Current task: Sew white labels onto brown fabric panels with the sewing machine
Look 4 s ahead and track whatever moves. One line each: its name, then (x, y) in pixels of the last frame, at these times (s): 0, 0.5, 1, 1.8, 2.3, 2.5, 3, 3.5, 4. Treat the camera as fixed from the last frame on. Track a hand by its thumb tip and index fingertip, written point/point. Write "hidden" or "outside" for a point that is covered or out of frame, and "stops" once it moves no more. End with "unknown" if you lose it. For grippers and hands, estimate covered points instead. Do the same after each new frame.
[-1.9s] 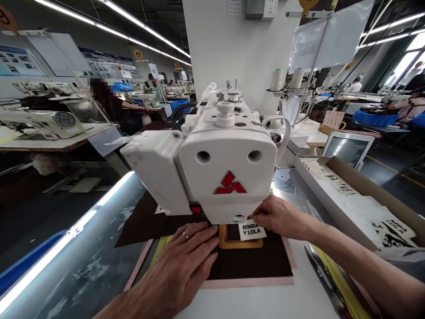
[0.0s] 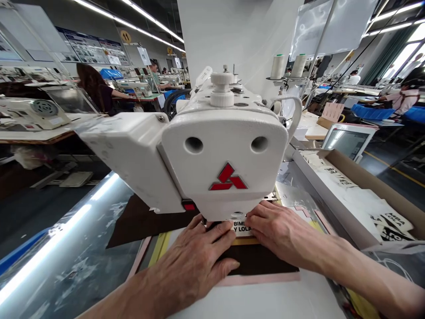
brown fabric panel: (244, 251) (237, 250) (236, 251) (239, 253) (238, 252) stops
left hand: (237, 261)/(239, 238) (225, 260)/(236, 233) (221, 257)/(237, 233) (224, 254)/(237, 236) (203, 266)/(216, 247) (197, 269)/(210, 253) stops
right hand: (254, 229)/(250, 235) (244, 260)/(233, 235) (240, 266)/(235, 240) (243, 271)/(233, 240) stops

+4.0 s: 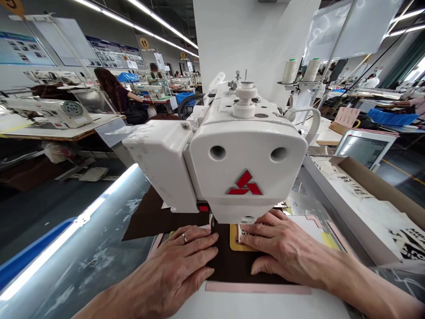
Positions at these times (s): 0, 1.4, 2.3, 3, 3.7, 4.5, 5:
white BIMBA Y LOLA label: (248, 231) (247, 224) (237, 228) (233, 229) stops
brown fabric panel: (244, 253) (243, 239) (237, 255) (234, 253) (234, 255) (235, 251) (235, 250)
left hand: (205, 266)/(220, 251) (205, 251)/(220, 236) (232, 249)/(243, 232) (229, 254)/(243, 239) (229, 255)/(240, 238) (224, 255)/(239, 238) (224, 252)/(240, 238)
right hand: (250, 273)/(240, 242) (258, 249)/(246, 226) (244, 288)/(237, 250) (250, 270)/(242, 254) (251, 282)/(243, 255) (275, 288)/(267, 260) (275, 287)/(267, 259)

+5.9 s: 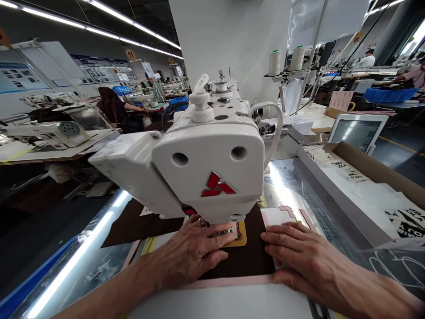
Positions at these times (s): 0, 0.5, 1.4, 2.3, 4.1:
white BIMBA Y LOLA label: (224, 230) (225, 232) hidden (152, 209) (152, 209)
brown fabric panel: (232, 250) (233, 252) (233, 232) (242, 243) hidden
left hand: (221, 253)/(236, 236) (221, 252)/(237, 237) (222, 239)/(232, 222) (187, 263)/(201, 244) unknown
right hand: (273, 278)/(264, 254) (272, 277)/(263, 256) (274, 273)/(261, 240) (293, 254)/(281, 237) outside

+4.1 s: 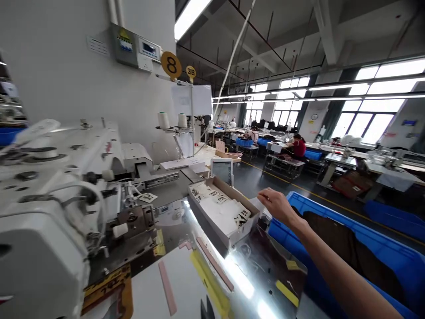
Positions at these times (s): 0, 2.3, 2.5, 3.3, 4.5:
small plain white backing piece: hidden (208, 221) outside outside outside
right hand: (256, 197)/(258, 197) (199, 220)/(214, 227) outside outside outside

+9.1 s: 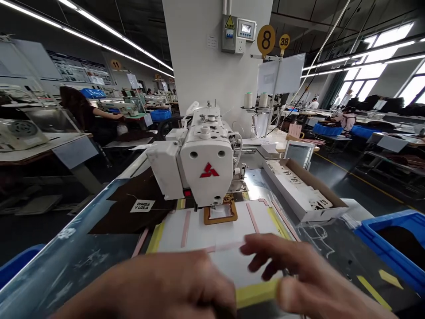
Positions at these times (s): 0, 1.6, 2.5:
brown fabric panel: hidden (223, 240) (218, 230)
left hand: outside (192, 208)/(189, 216) (196, 235)/(198, 216)
right hand: (263, 306)/(242, 262) (244, 206)/(244, 212) (245, 220)/(237, 211)

